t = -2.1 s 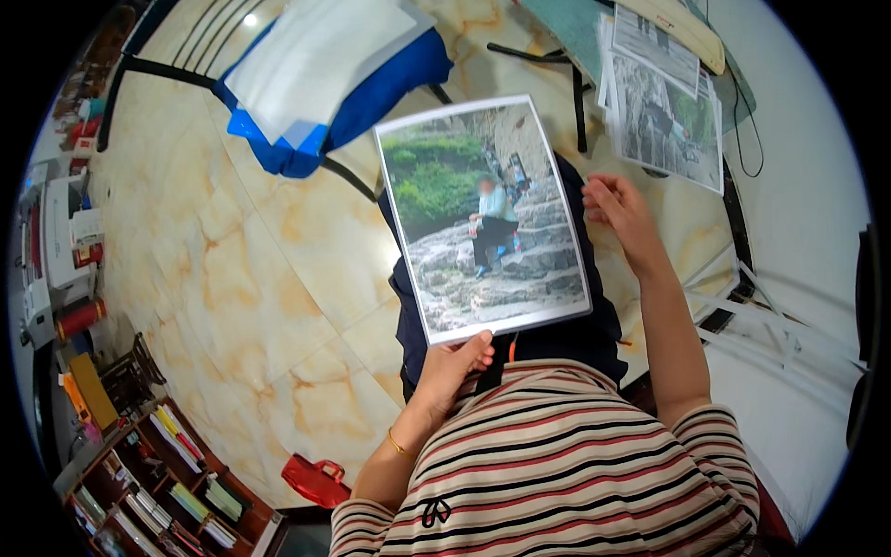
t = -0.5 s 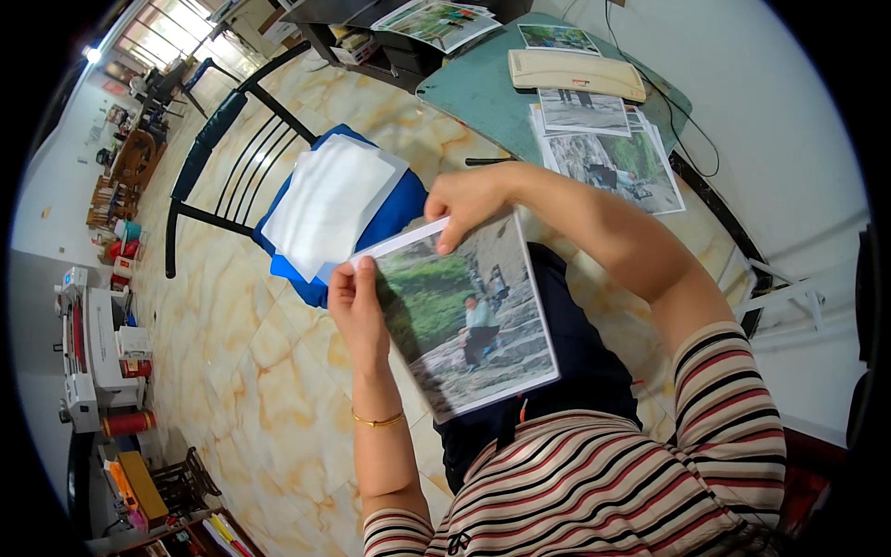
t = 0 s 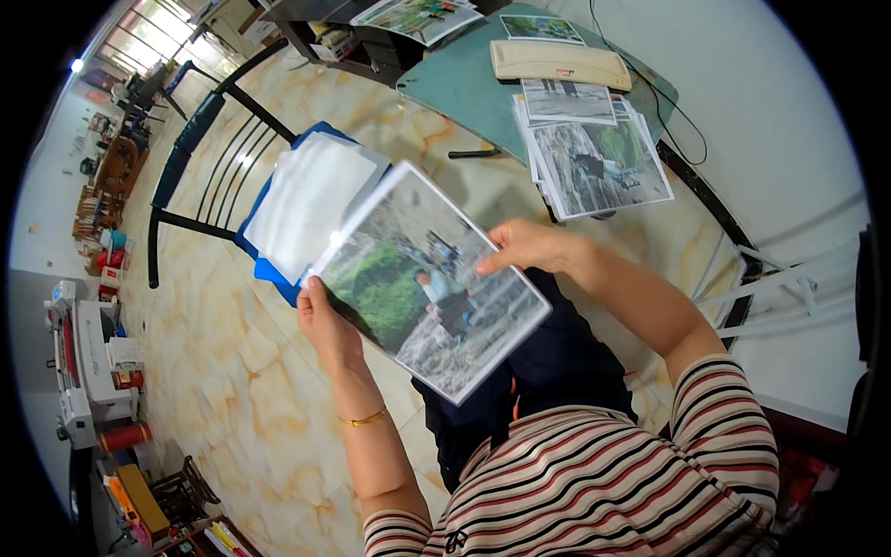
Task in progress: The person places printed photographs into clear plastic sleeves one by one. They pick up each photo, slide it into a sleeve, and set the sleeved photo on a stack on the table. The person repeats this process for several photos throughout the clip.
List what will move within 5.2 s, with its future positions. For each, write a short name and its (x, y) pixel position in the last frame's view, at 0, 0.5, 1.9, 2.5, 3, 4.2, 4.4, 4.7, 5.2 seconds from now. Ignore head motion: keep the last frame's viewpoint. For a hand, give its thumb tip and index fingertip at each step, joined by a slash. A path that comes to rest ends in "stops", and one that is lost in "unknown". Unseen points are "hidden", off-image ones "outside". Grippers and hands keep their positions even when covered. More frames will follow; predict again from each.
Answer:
sleeved photo of a person sitting on rocks: (425, 283) (433, 286) (452, 289) (446, 299) (444, 296) (517, 233) (573, 264) (550, 216) (434, 210)
left hand: (312, 279)/(322, 287) (314, 292)/(321, 283) (427, 343)/(432, 339) (404, 346)/(430, 336) (446, 352)/(449, 343) (443, 321)/(439, 311) (467, 329)/(464, 317) (465, 332)/(464, 328) (443, 328)/(441, 319)
right hand: (480, 270)/(474, 263) (527, 286)/(515, 281) (526, 324)/(524, 311) (549, 307)/(544, 296) (531, 276)/(529, 260) (592, 163)/(609, 155) (659, 218)/(683, 191) (693, 162)/(703, 94) (548, 274)/(542, 262)

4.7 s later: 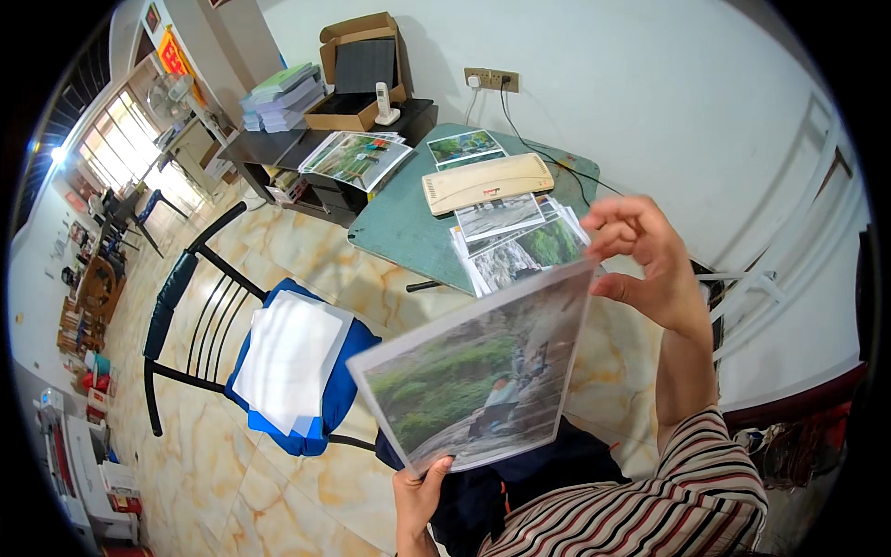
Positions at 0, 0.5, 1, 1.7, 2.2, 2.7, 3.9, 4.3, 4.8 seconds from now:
sleeved photo of a person sitting on rocks: (480, 373) (396, 373) (418, 384) (562, 324) (514, 298) (495, 274) stops
translucent empty plastic sleeves: (291, 359) (291, 359) (291, 359) (291, 359) (291, 359) (291, 359) (282, 366) (260, 363) (258, 364)
left hand: (446, 460)/(445, 456) (427, 460)/(424, 452) (453, 457)/(454, 449) (515, 416)/(505, 395) (425, 440)/(420, 426) (327, 430)/(305, 419) (290, 419)/(267, 416) (238, 409)/(232, 406) (264, 409)/(267, 407)
right hand: (587, 293)/(590, 219) (504, 399)/(498, 388) (504, 430)/(493, 426) (576, 381)/(578, 376) (525, 346)/(529, 335) (453, 335)/(450, 334) (293, 313)/(294, 304) (279, 299)/(275, 293) (301, 322)/(300, 316)

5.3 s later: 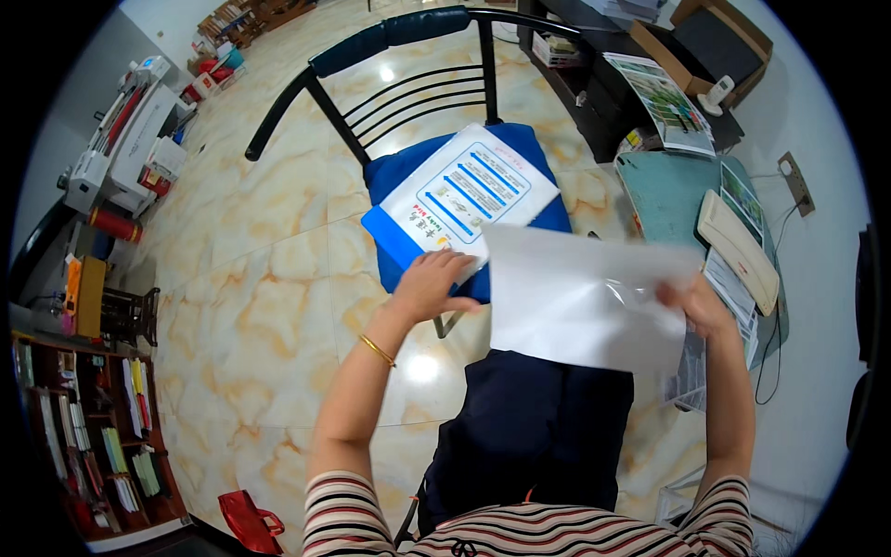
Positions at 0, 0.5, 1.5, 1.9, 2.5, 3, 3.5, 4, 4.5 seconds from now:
translucent empty plastic sleeves: (588, 299) (623, 384) (633, 391) (628, 397) (618, 395) (613, 396) (605, 395) (673, 339) (707, 368)
white and blue sleeve package: (459, 202) (469, 209) (470, 210) (465, 209) (466, 210) (444, 222) (460, 238) (477, 220) (479, 226)
left hand: (471, 301)/(466, 261) (437, 280)/(447, 271) (444, 297)/(440, 265) (432, 277)/(420, 276) (423, 260)/(400, 246) (358, 261)/(372, 255) (438, 296)/(441, 294) (501, 265)/(511, 259) (479, 293)/(481, 288)
right hand: (661, 292)/(656, 276) (673, 392)/(665, 380) (671, 409)/(660, 396) (668, 413)/(659, 396) (657, 411)/(649, 394) (651, 411)/(644, 394) (655, 416)/(653, 403) (767, 361)/(758, 351) (778, 357)/(771, 352)

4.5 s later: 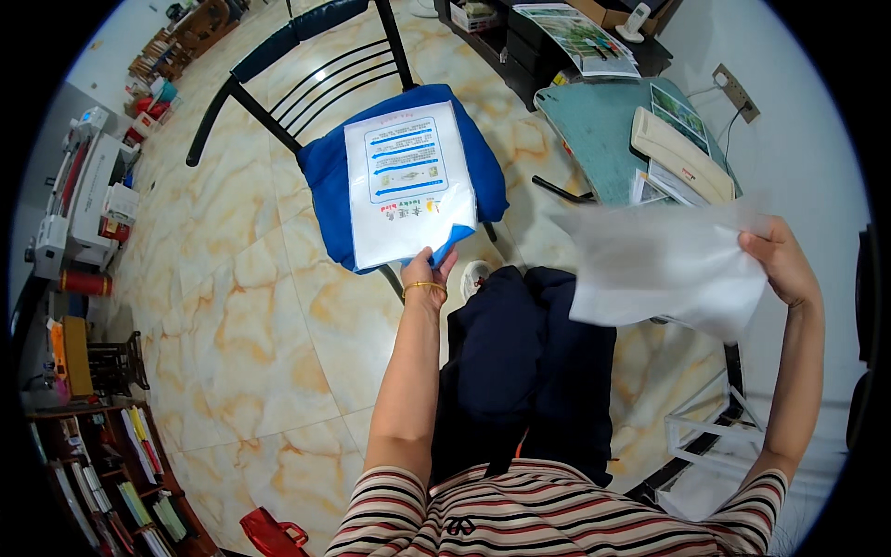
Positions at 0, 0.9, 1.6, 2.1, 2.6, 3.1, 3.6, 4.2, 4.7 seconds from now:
translucent empty plastic sleeves: (665, 265) (566, 270) (625, 289) (667, 249) (574, 224) (524, 264) (504, 213) (491, 215) (488, 241)
white and blue sleeve package: (409, 182) (392, 167) (396, 160) (396, 158) stops
left hand: (424, 245)/(426, 242) (423, 221)/(440, 219) (406, 212)/(401, 214) (425, 203)/(423, 197) (410, 190)/(410, 189) (401, 203)/(408, 192) (402, 214)/(403, 206) (407, 238)/(391, 220) (414, 234)/(400, 223)
right hand: (741, 237)/(732, 236) (654, 327)/(649, 325) (679, 285)/(667, 262) (729, 218)/(719, 218) (654, 230)/(639, 204) (606, 256)/(590, 235) (577, 236)/(568, 218) (559, 241)/(555, 228) (540, 256)/(534, 252)

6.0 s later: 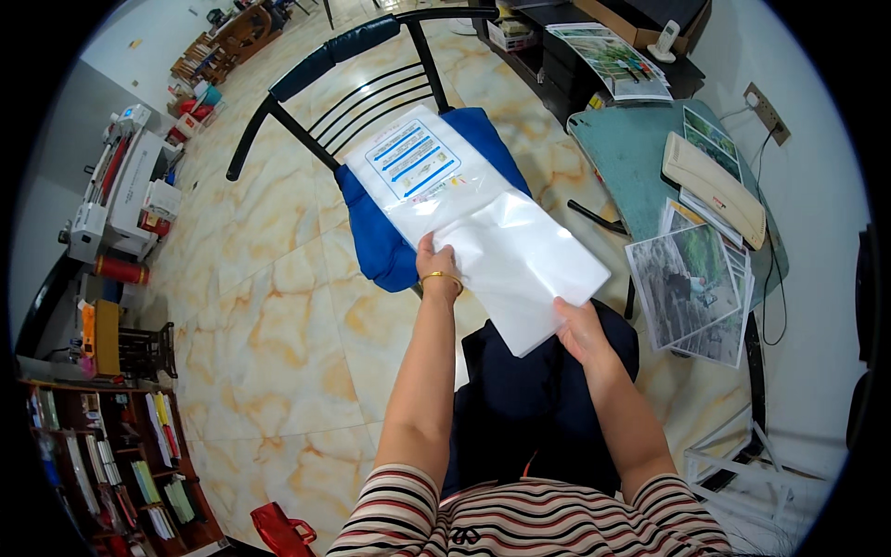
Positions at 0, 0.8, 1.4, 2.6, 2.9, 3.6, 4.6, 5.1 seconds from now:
translucent empty plastic sleeves: (518, 269) (463, 227) hidden hidden hidden hidden hidden hidden
white and blue sleeve package: (426, 175) (426, 177) (433, 179) (428, 185) (417, 186) (393, 402) (128, 449) (78, 499)
left hand: (450, 246)/(432, 228) (447, 299)/(439, 292) (458, 277)/(454, 250) (474, 265)/(461, 234) (480, 279)/(466, 242) (399, 374)/(425, 364) (136, 484)/(147, 482) (98, 523)/(105, 533)
right hand: (557, 297)/(551, 283) (481, 232)/(482, 218) (468, 216)/(467, 216) (490, 212)/(508, 202) (488, 218)/(505, 215) (379, 352)/(392, 360) (121, 418)/(128, 420) (69, 478)/(73, 481)

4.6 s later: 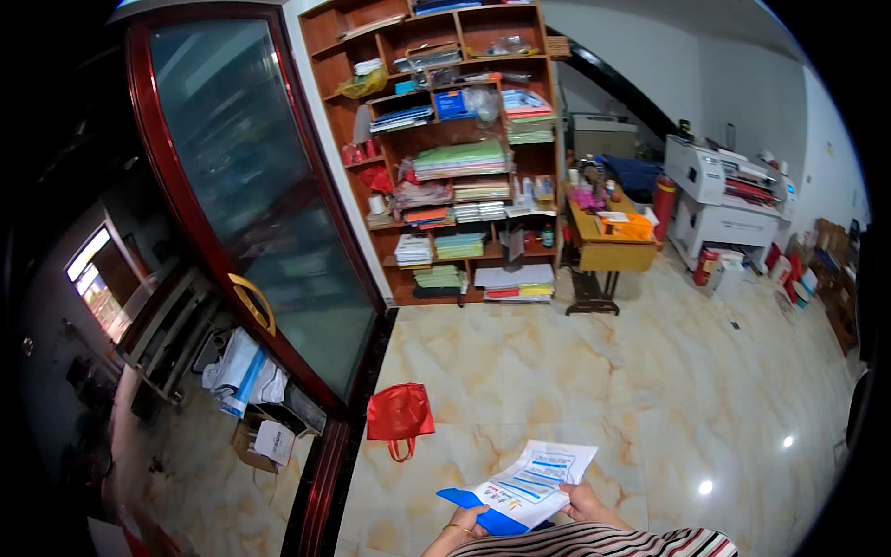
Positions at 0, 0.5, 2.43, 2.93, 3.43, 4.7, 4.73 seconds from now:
white and blue sleeve package: (526, 486) (446, 256) hidden hidden hidden hidden hidden
left hand: (489, 503)/(489, 492) (419, 309)/(404, 296) unknown
right hand: (559, 486)/(555, 472) (475, 245)/(469, 240) (374, 269)/(371, 274) (396, 381)/(396, 389) (370, 521)/(372, 529) outside outside

